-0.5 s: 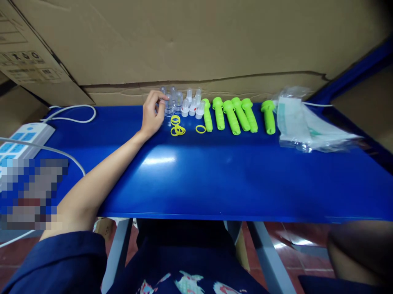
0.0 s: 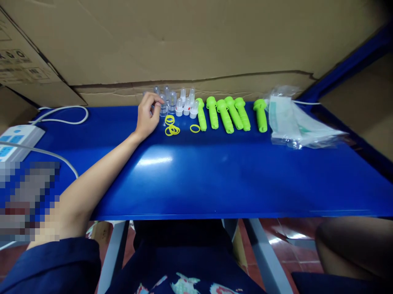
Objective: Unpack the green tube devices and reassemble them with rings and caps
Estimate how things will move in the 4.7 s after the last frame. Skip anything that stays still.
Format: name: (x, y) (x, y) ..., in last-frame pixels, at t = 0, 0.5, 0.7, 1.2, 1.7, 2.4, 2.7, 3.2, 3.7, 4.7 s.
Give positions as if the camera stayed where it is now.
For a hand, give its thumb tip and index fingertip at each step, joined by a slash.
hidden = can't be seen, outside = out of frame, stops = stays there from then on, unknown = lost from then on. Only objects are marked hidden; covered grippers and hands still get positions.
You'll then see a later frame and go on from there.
green plastic tube: (201, 115) (201, 115) (201, 115) (201, 115) (203, 112) (182, 115) (175, 120) (178, 136) (178, 136) (175, 138)
yellow ring: (195, 128) (195, 128) (195, 128) (195, 128) (195, 128) (195, 128) (195, 128) (193, 126) (200, 111) (193, 123)
left hand: (160, 103)/(163, 105) (157, 105)/(161, 103) (160, 107)/(163, 105) (165, 110)/(168, 108) (168, 113)/(170, 112) (173, 104)/(164, 84) (166, 98)/(170, 94) (186, 114)/(186, 117) (194, 118)/(187, 114) (193, 123)/(190, 124)

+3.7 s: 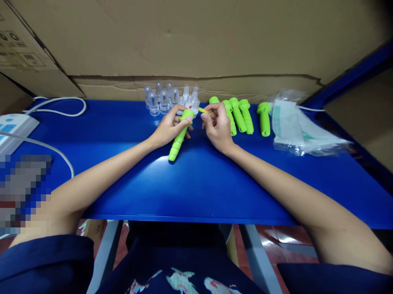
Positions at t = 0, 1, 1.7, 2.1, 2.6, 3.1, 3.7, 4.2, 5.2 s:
green plastic tube: (180, 136) (176, 137) (179, 132) (169, 130) (170, 132) stops
yellow ring: (203, 110) (195, 123) (193, 128) (191, 127) (192, 127) stops
left hand: (196, 117)/(190, 113) (195, 122)/(192, 124) (190, 131)/(192, 119) (187, 130)/(190, 115) (187, 132)/(191, 114) (187, 133)/(192, 116) (188, 138)/(194, 120) (190, 133)/(194, 116) (189, 134)/(195, 113)
right hand: (203, 114)/(201, 114) (191, 118)/(196, 122) (187, 133)/(187, 129) (185, 129)/(187, 131) (187, 126)/(190, 130) (190, 128)/(194, 131) (188, 128)/(193, 133) (191, 124)/(194, 129) (188, 128)/(193, 133)

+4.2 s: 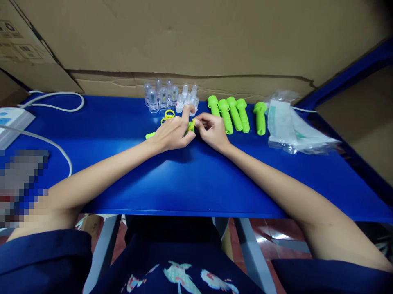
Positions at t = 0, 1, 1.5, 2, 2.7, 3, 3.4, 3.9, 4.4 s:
green plastic tube: (171, 131) (170, 131) (170, 132) (181, 125) (185, 128) stops
yellow ring: (193, 124) (192, 127) (192, 128) (189, 121) (188, 105) (191, 104) (187, 106) stops
left hand: (188, 130)/(192, 114) (187, 131)/(194, 111) (187, 135)/(192, 125) (190, 120)/(193, 115) (188, 103)/(184, 105) (193, 117)/(190, 102) (189, 115)/(185, 107) (189, 116)/(182, 115) (189, 115)/(184, 111)
right hand: (190, 120)/(192, 126) (186, 125)/(191, 130) (188, 130)/(193, 133) (187, 122)/(190, 133) (181, 127)/(190, 94) (186, 123)/(191, 97) (185, 123)/(186, 105) (184, 124)/(186, 106) (184, 122)/(188, 103)

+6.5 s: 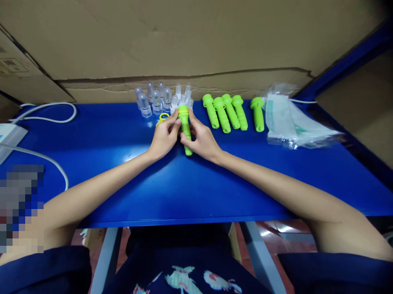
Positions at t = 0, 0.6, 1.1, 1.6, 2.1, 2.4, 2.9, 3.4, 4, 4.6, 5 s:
green plastic tube: (185, 131) (190, 129) (190, 131) (188, 130) (190, 130) (192, 133) (195, 133) (197, 131) (197, 132) (195, 132) (191, 137)
left hand: (182, 121)/(186, 113) (184, 121)/(178, 117) (179, 113)/(174, 121) (177, 111)/(174, 120) (180, 115)/(178, 114) (181, 119)/(181, 113) (179, 118)/(180, 116) (180, 118)/(179, 117) (179, 120)/(180, 118) (175, 116)/(174, 118) (173, 120)/(172, 122)
right hand: (180, 135)/(180, 106) (178, 133)/(176, 114) (177, 132)/(183, 112) (177, 131)/(181, 116) (177, 130)/(184, 107) (182, 123)/(189, 111) (182, 125)/(185, 115) (185, 121)/(184, 119) (184, 119)/(181, 123) (183, 120)/(187, 123) (177, 121)/(185, 124)

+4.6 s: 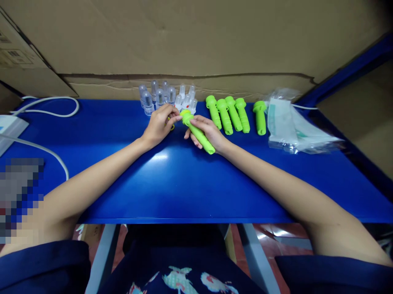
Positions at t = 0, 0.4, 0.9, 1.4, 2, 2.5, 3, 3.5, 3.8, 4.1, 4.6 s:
left hand: (179, 116)/(177, 117) (176, 119)/(175, 121) (177, 121)/(176, 124) (179, 123)/(179, 127) (188, 118)/(183, 114) (191, 119)/(181, 111) (187, 120)/(180, 114) (190, 120)/(180, 115) (187, 119)/(180, 116) (186, 119)/(180, 117) (186, 122)/(187, 123)
right hand: (187, 119)/(190, 122) (181, 119)/(188, 123) (184, 120)/(187, 121) (185, 118)/(188, 114) (183, 122)/(192, 109) (182, 125)/(190, 108) (181, 126)/(189, 112) (184, 129)/(189, 109) (184, 129)/(188, 112) (184, 129)/(188, 113) (182, 129)/(185, 111)

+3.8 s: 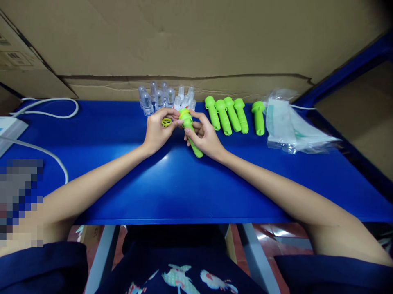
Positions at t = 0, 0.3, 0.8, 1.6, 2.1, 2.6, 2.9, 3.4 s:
left hand: (186, 121)/(178, 117) (185, 120)/(179, 118) (185, 123)/(185, 124) (184, 119)/(178, 115) (186, 119)/(178, 115) (184, 121)/(178, 112) (185, 122)/(178, 113) (184, 126)/(183, 120)
right hand: (183, 130)/(186, 114) (183, 130)/(187, 114) (181, 130)/(184, 112) (182, 130)/(186, 109) (183, 130)/(186, 109) (183, 130)/(187, 106) (183, 130)/(183, 108) (181, 129)/(187, 114)

